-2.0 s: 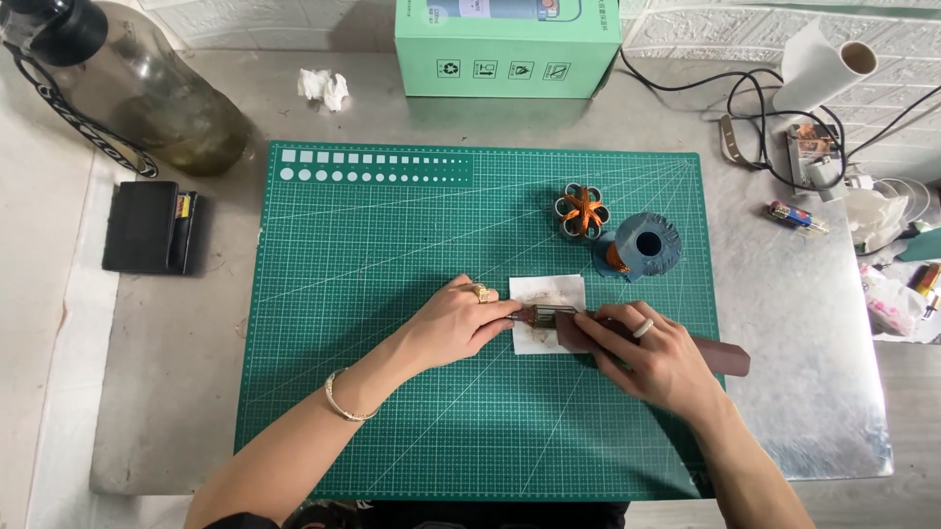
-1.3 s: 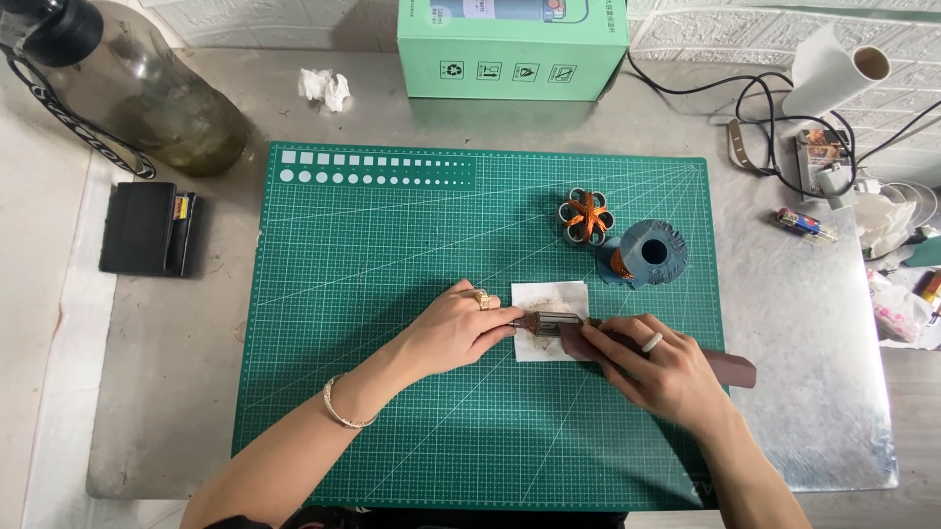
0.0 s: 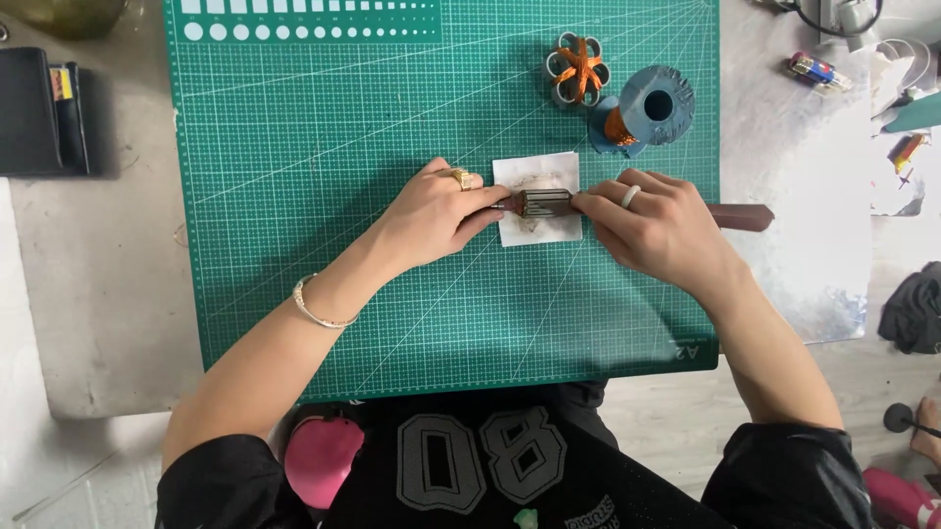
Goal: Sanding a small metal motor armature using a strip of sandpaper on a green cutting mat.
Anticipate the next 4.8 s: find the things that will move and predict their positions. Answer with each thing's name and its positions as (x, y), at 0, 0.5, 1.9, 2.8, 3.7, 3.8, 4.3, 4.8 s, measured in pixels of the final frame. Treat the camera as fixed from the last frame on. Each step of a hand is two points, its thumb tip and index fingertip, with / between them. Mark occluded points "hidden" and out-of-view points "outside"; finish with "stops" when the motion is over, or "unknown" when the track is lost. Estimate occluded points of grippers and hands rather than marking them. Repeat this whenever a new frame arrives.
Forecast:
brown sandpaper strip: (669, 213) (647, 219) (663, 204) (666, 201) (658, 200) (658, 201) (647, 202) (650, 210)
right hand: (595, 199)/(585, 209) (578, 185)/(571, 211) (593, 206)/(572, 187) (581, 216)/(564, 192) (575, 218)/(556, 189) (577, 217)/(560, 189) (565, 214)/(551, 182) (568, 217)/(550, 187)

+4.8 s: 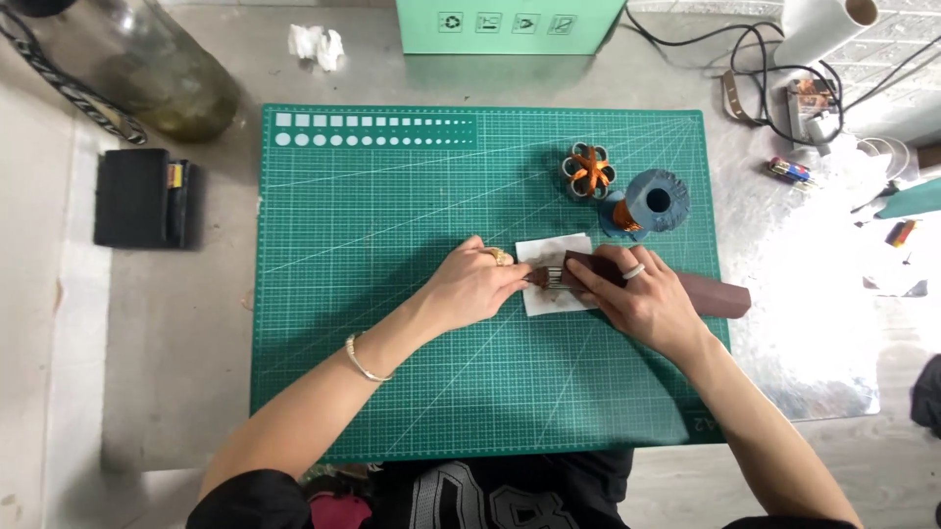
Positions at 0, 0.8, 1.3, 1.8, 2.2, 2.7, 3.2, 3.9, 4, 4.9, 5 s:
brown sandpaper strip: (657, 287) (659, 282) (644, 283) (657, 289) (663, 291) (654, 293) (671, 296) (663, 297) (650, 293) (653, 302) (671, 303)
right hand: (586, 291)/(570, 266) (585, 294)/(572, 269) (563, 289)/(549, 265) (584, 293)/(568, 266) (589, 294)/(573, 267) (579, 298)/(562, 269) (596, 298)/(580, 269) (591, 302)/(573, 274) (580, 298)/(562, 269) (583, 304)/(565, 274) (603, 304)/(585, 275)

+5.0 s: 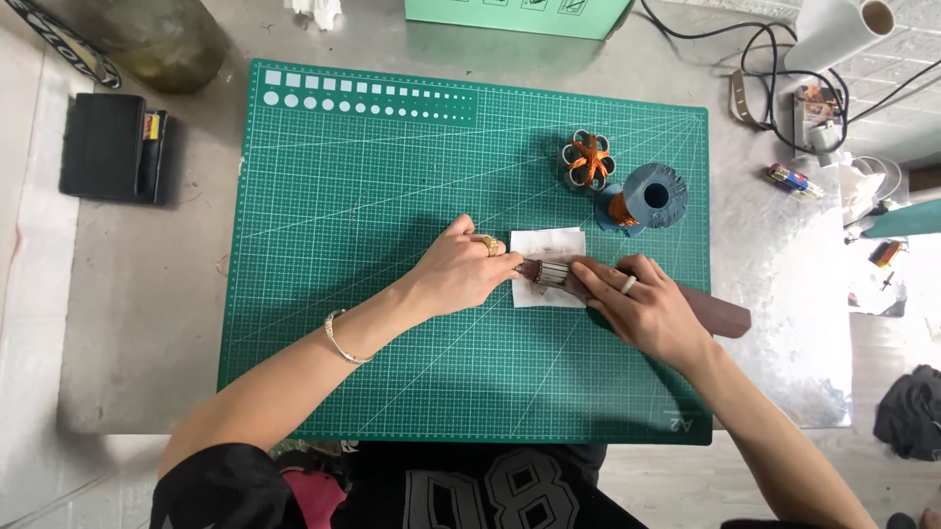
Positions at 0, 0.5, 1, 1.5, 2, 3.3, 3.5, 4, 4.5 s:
small metal motor armature: (550, 273) (546, 272) (529, 267) (533, 270) (544, 272) (556, 271) (555, 270) (540, 265) (545, 264)
brown sandpaper strip: (659, 300) (650, 295) (628, 287) (634, 289) (648, 291) (662, 298) (666, 296) (640, 280) (645, 282)
right hand: (590, 296)/(574, 265) (577, 295)/(561, 265) (550, 290)/(534, 260) (560, 295)/(546, 267) (578, 294)/(562, 265) (599, 296)/(587, 273) (599, 293)/(587, 268) (572, 292)/(558, 269) (572, 294)/(561, 267)

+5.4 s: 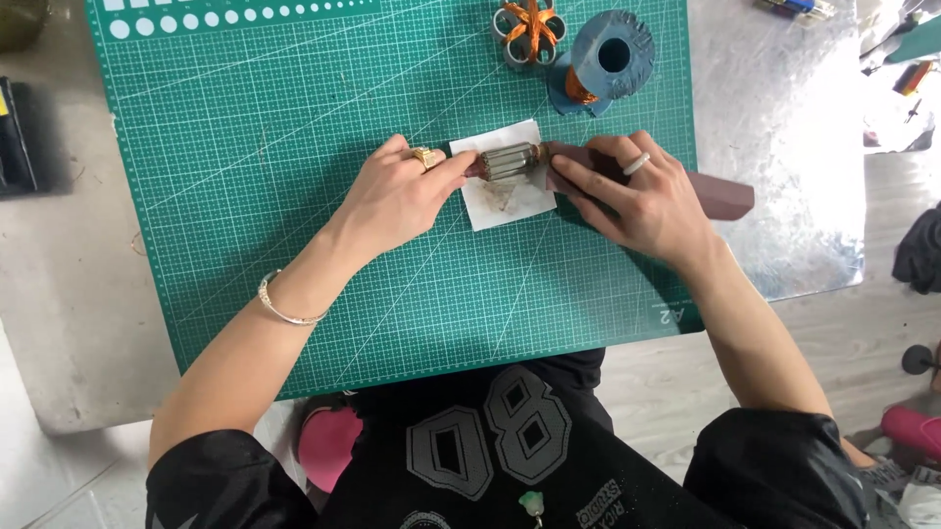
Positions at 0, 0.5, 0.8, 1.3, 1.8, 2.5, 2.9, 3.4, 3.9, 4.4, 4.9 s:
small metal motor armature: (506, 162) (478, 153) (483, 154) (506, 157) (496, 134) (502, 167) (482, 174) (482, 169) stops
brown sandpaper strip: (651, 182) (623, 153) (634, 157) (648, 169) (643, 175) (626, 177) (602, 170) (595, 170) (594, 165) (597, 184) (592, 180)
left hand: (462, 180)/(473, 158) (424, 168)/(437, 150) (436, 165)/(444, 144) (462, 171)/(466, 148) (455, 159)/(456, 126) (457, 179)/(467, 158) (446, 181)/(461, 161) (462, 182)/(461, 173) (461, 176)/(462, 171) (462, 184)/(463, 170) (462, 186)/(460, 183)
right hand: (573, 191)/(557, 163) (541, 156)/(525, 123) (558, 150)/(544, 120) (565, 148)/(561, 106) (557, 167)/(549, 118) (539, 191)/(527, 144) (504, 194)/(486, 164) (507, 192)/(491, 171) (507, 187)/(493, 170) (503, 192)/(491, 174) (496, 184)/(484, 169)

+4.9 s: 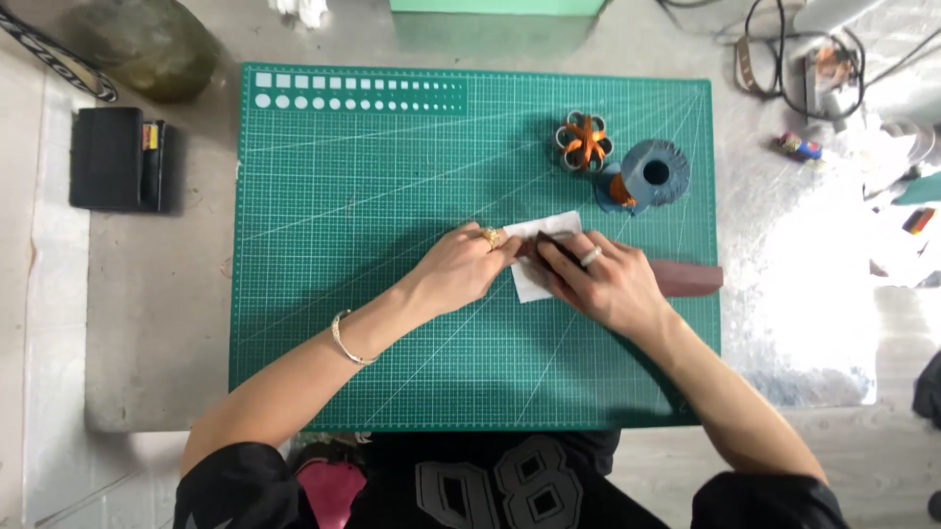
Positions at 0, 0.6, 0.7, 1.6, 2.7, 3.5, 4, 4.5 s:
brown sandpaper strip: (631, 270) (633, 284) (629, 280) (633, 288) (642, 276) (676, 267) (657, 272) (637, 263)
right hand: (548, 262)/(539, 248) (556, 275)/(548, 260) (553, 270)/(545, 255) (556, 278)/(548, 262) (564, 268)/(557, 249) (598, 256)/(590, 233) (580, 268)/(571, 248) (565, 264)/(553, 247)

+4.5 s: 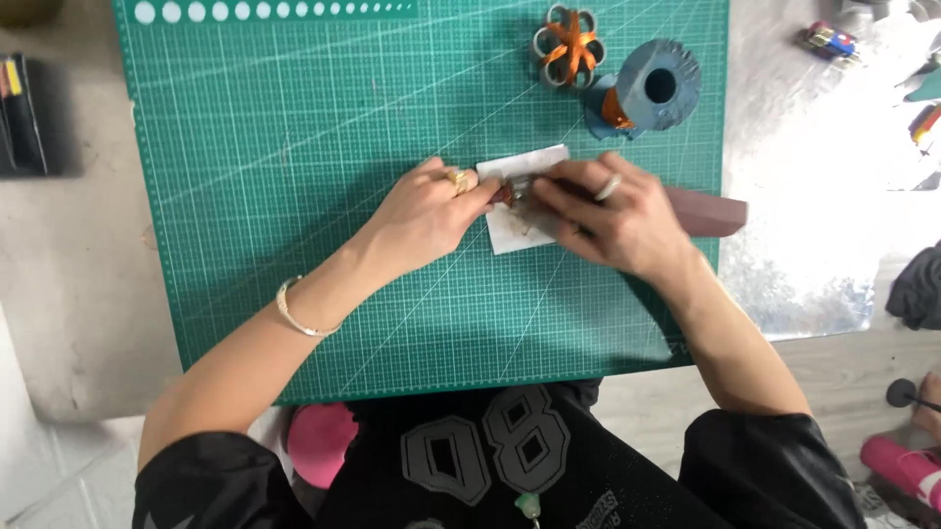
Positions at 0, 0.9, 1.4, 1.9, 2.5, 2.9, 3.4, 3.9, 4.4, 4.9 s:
small metal motor armature: (518, 191) (523, 192) (516, 188) (536, 190) stops
brown sandpaper strip: (637, 207) (645, 203) (633, 201) (676, 202) (664, 213) (661, 216) (671, 203) (657, 215) (659, 208) (658, 206)
right hand: (551, 211)/(536, 192) (566, 210)/(547, 187) (550, 211)/(530, 191) (596, 191)/(580, 165) (575, 216)/(560, 195) (578, 210)/(564, 193) (599, 192)/(594, 179) (579, 210)/(563, 192) stops

